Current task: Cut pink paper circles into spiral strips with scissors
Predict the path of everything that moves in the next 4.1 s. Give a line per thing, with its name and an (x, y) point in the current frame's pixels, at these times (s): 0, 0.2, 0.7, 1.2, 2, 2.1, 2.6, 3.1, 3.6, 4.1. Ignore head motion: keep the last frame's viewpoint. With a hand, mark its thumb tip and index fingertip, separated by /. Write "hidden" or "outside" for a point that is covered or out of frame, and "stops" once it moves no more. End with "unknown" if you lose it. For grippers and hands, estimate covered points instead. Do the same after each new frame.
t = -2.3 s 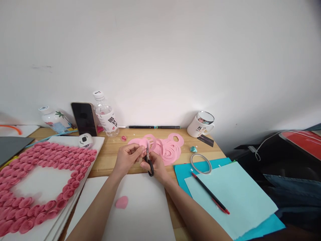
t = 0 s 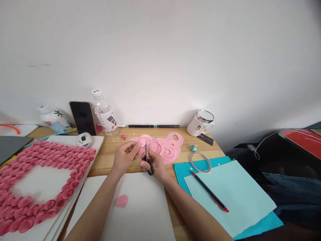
black-handled scissors: (148, 158) (147, 158) (148, 158) (159, 151) (164, 146) (169, 144) (178, 144) (174, 144) (167, 145) (182, 141)
pink paper spiral strip: (147, 145) (146, 145) (147, 146) (152, 147) (152, 148) (152, 150) (163, 151) (160, 153) (159, 153) (165, 149)
small oval pink paper scrap: hidden hidden hidden (142, 148) (152, 198) stops
left hand: (141, 145)/(140, 152) (144, 146)/(141, 156) (145, 149)/(140, 159) (144, 152)/(137, 162) (141, 152)/(140, 150) (141, 153)/(140, 149) (140, 153)/(139, 148) (140, 153)/(139, 148) (138, 152)/(139, 152) (140, 153)/(139, 152)
right hand: (139, 164)/(144, 160) (139, 165)/(143, 161) (139, 165)/(144, 160) (151, 151)/(154, 151) (154, 147)/(160, 143) (159, 144)/(165, 141) (174, 140)/(179, 137) (168, 140)/(172, 137) (159, 147)/(163, 140) (174, 139)/(179, 136)

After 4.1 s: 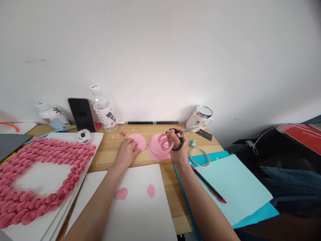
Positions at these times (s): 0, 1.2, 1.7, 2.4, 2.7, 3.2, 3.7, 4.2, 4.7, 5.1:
black-handled scissors: (181, 136) (195, 137) (164, 140) (147, 152) (150, 151) stops
pink paper circle: (137, 141) (137, 141) (137, 131) (129, 129) (139, 133) stops
left hand: (139, 149)/(138, 148) (136, 148)/(138, 149) (130, 135)/(130, 137) (137, 137)/(137, 145) (143, 141)/(141, 149) (144, 142)/(143, 148) (143, 143)/(140, 151) (145, 144)/(142, 148) (144, 143)/(140, 151) (143, 142)/(139, 152)
right hand: (172, 134)/(177, 131) (194, 130)/(191, 131) (155, 141)/(157, 135) (139, 160)/(140, 152) (141, 157)/(141, 150) (142, 156)/(142, 150) (141, 155)/(143, 153) (141, 154)/(146, 151) (142, 154)/(145, 153) (141, 155)/(144, 153)

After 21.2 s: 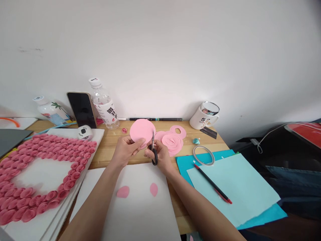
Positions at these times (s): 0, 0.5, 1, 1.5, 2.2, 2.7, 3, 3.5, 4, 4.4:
left hand: (145, 141)/(137, 149) (144, 138)/(139, 145) (145, 142)/(139, 148) (145, 141)/(138, 149) (144, 138)/(140, 143) (146, 142)/(140, 151) (146, 142)/(140, 151) (145, 141)/(138, 149) stops

